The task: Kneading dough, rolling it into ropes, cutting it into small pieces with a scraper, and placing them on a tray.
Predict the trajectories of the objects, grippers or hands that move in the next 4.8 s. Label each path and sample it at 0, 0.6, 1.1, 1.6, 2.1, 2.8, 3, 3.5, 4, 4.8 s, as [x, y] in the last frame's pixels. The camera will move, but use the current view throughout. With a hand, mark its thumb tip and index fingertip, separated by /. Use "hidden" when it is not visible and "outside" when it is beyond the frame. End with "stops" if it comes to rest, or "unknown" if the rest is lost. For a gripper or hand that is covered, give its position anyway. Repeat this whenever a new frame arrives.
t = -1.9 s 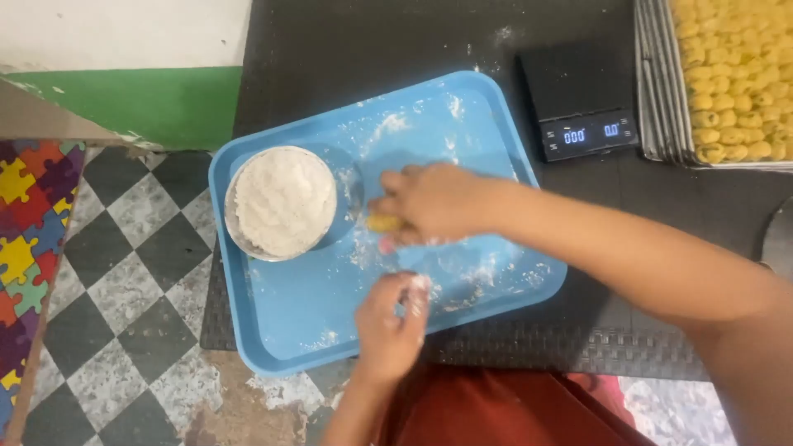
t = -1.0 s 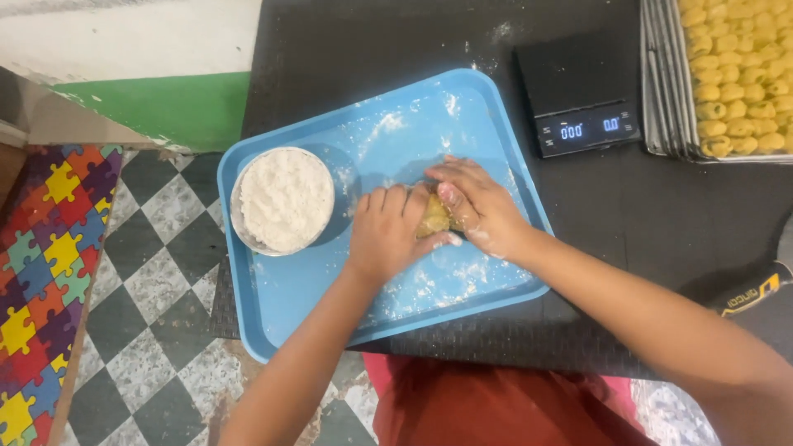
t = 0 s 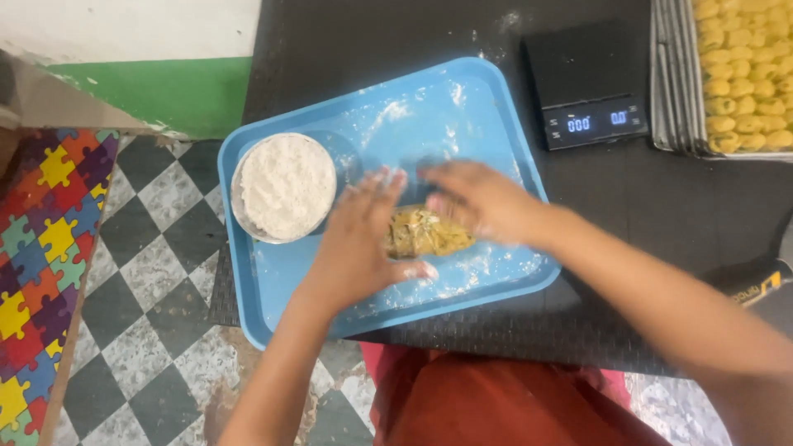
blue plastic tray: [387, 203] [387, 203] [387, 203] [387, 203] [387, 203] [387, 203] [387, 203] [387, 203] [373, 190] [350, 59]
bowl of flour: [284, 187] [284, 187] [284, 187] [284, 187] [284, 187] [284, 187] [284, 187] [284, 187] [275, 161] [272, 21]
large yellow dough log: [425, 232] [428, 209] [438, 229] [437, 233] [429, 207] [418, 224] [422, 219] [428, 215] [416, 135] [523, 232]
left hand: [431, 279]/[403, 178] [417, 233]/[403, 191] [439, 249]/[425, 210] [409, 260]/[408, 229] [441, 281]/[431, 227] [318, 228]/[327, 223] [283, 210]/[288, 190] [390, 277]/[390, 261] [426, 298]/[397, 283] [368, 133]/[339, 143]
right hand: [421, 206]/[409, 175] [453, 217]/[439, 179] [427, 200]/[424, 175] [461, 243]/[455, 206] [458, 281]/[437, 224] [400, 186]/[396, 151] [422, 135]/[418, 97] [412, 283]/[382, 210] [391, 90]/[380, 113] [503, 215]/[498, 230]

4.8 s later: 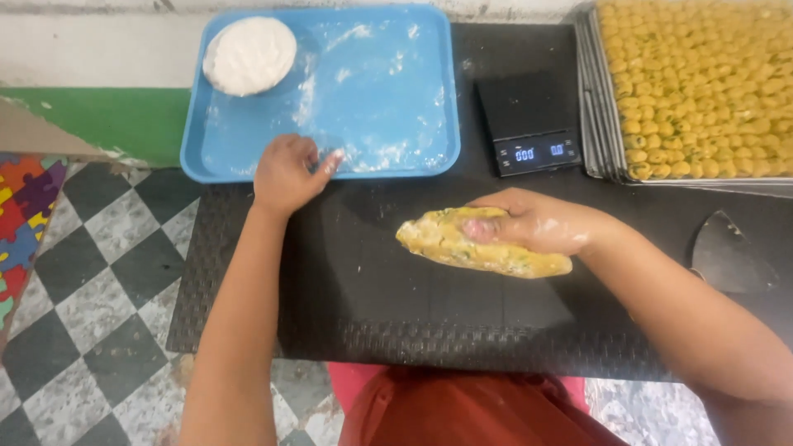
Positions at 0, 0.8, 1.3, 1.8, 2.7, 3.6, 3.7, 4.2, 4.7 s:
large yellow dough log: [481, 244] [435, 234] [421, 237] [414, 120] [355, 130] [368, 134] [365, 132] [362, 133] [379, 125]
scraper with black and yellow handle: [715, 263] [715, 263] [736, 263] [701, 183] [408, 51] [379, 50] [382, 29] [354, 34] [338, 55]
left hand: [339, 159]/[311, 167] [430, 270]/[412, 208] [428, 282]/[399, 206] [416, 139]/[406, 97] [391, 121]/[383, 100] [362, 114]/[354, 115] [336, 114]/[328, 96] [323, 121]/[324, 113] [322, 122]/[322, 117]
right hand: [462, 227]/[459, 242] [656, 286]/[606, 253] [714, 283]/[708, 236] [774, 195]/[752, 172] outside/[408, 8] outside/[371, 9] outside outside [300, 16]/[315, 27]

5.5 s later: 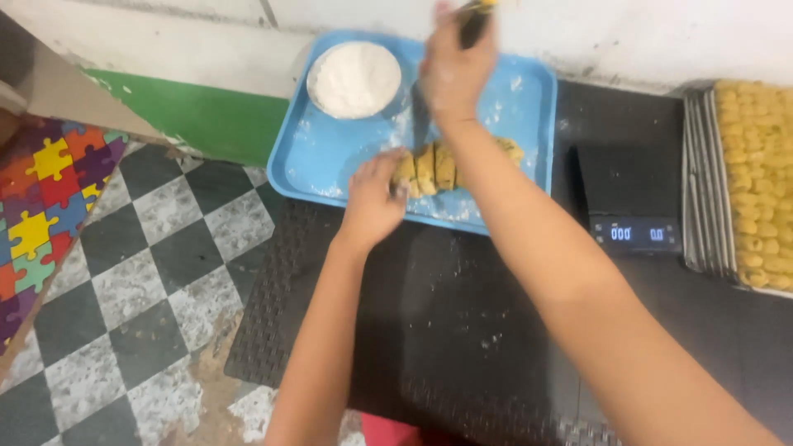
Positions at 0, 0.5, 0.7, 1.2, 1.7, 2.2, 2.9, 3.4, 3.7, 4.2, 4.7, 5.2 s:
scraper with black and yellow handle: [444, 68] [446, 99] [445, 109] stops
small yellow dough piece: [401, 172] [345, 156] [353, 177] [523, 221] [596, 301] [631, 277] [628, 287] [559, 184] [504, 130] [490, 137] [490, 111] [452, 133]
left hand: [398, 188]/[404, 149] [338, 156]/[332, 136] [334, 182]/[353, 180] [476, 241]/[480, 232] [591, 306]/[580, 267] [629, 270]/[641, 249] [406, 82]/[420, 65] [335, 94]/[349, 90] [433, 83]/[442, 81] [497, 96]/[502, 96] [457, 94]/[478, 95] [477, 113]/[462, 98]
right hand: [445, 5]/[452, 30] [393, 129]/[395, 93] [394, 145]/[380, 95] [527, 218]/[524, 195] [616, 304]/[585, 257] [640, 274]/[620, 229] [621, 274]/[607, 254] [581, 158]/[541, 148] [513, 99]/[494, 112] [504, 92]/[485, 104] [476, 110]/[470, 93] [497, 57]/[459, 72]

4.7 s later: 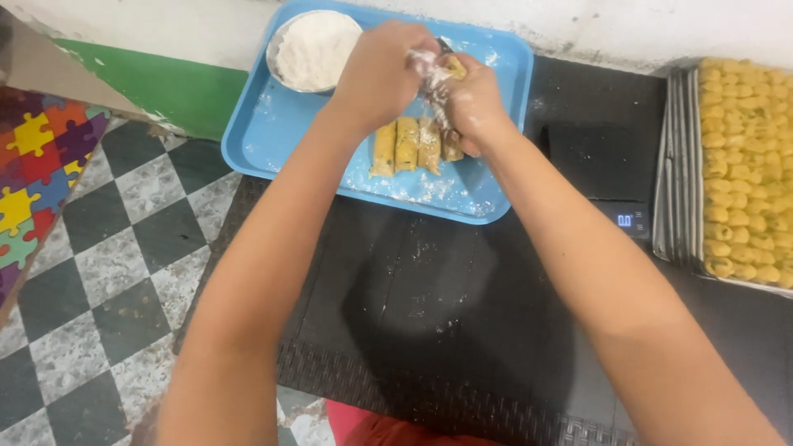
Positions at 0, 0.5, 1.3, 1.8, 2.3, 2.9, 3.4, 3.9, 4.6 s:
small yellow dough piece: [449, 81] [404, 103] [455, 75] [405, 76] [455, 108] [442, 114] [469, 113] [462, 108] [492, 113]
left hand: [410, 60]/[433, 62] [427, 80]/[416, 66] [410, 64]/[423, 75] [430, 59]/[424, 65] [450, 30]/[425, 15] [418, 64]/[473, 96] [449, 92]/[461, 67] [408, 130]/[404, 124] [395, 109]/[401, 110]
right hand: [434, 79]/[430, 61] [437, 13]/[411, 36] [431, 67]/[434, 78] [470, 24]/[446, 58] [481, 41]/[440, 65] [447, 55]/[441, 42] [457, 96]/[462, 70] [457, 86]/[445, 91] [500, 76]/[488, 70]

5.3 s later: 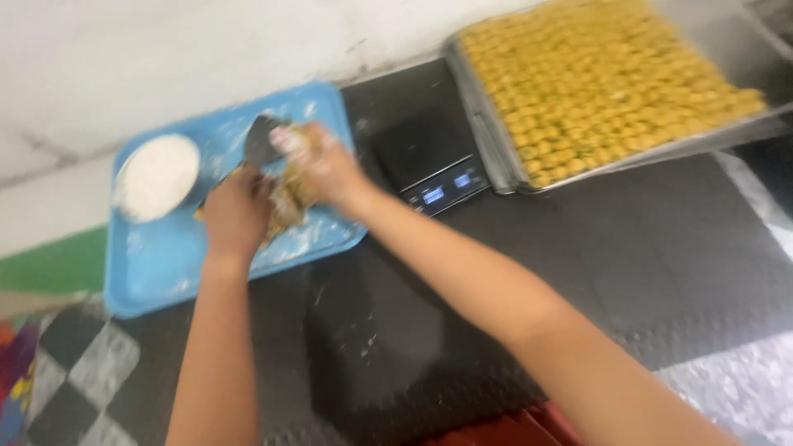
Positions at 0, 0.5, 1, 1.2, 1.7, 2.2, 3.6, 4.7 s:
small yellow dough piece: [304, 161] [312, 182] [371, 237] [464, 310] [417, 264] [492, 318] [445, 300] [453, 295]
left hand: [267, 182]/[262, 181] [258, 235]/[264, 226] [249, 230]/[231, 215] [253, 230]/[227, 216] [231, 235]/[221, 220] [236, 230]/[227, 217] [399, 337]/[389, 314] [435, 290]/[411, 248]
right hand: [281, 139]/[282, 137] [299, 145]/[295, 150] [347, 257]/[350, 242] [453, 334]/[455, 298] [348, 274]/[328, 219] [498, 373]/[457, 325] [421, 305]/[402, 259] [433, 274]/[440, 212]

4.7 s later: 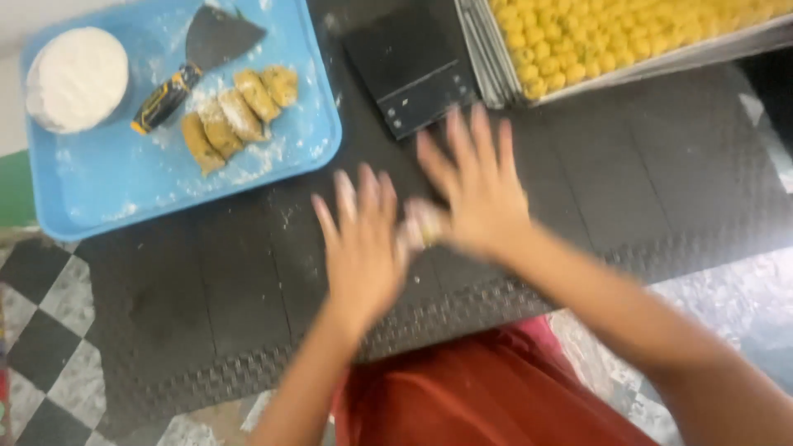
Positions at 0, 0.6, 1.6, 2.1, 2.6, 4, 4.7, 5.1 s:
scraper with black and yellow handle: [197, 68] [197, 68] [197, 68] [197, 68] [194, 78] [516, 171] [518, 149] [525, 143]
small yellow dough piece: [431, 230] [446, 270] [405, 246] [393, 261] stops
left hand: [412, 226]/[386, 178] [416, 316]/[406, 258] [312, 283]/[316, 270] [426, 335]/[400, 269] [148, 127]/[123, 125] [303, 181]/[328, 167] [379, 166]/[395, 169] [401, 220]/[410, 250]
right hand: [410, 208]/[420, 137] [467, 280]/[465, 215] [499, 232]/[481, 215] [430, 314]/[411, 257] [430, 323]/[405, 257] [520, 187]/[525, 135] [548, 143]/[542, 119] [569, 113]/[554, 100]

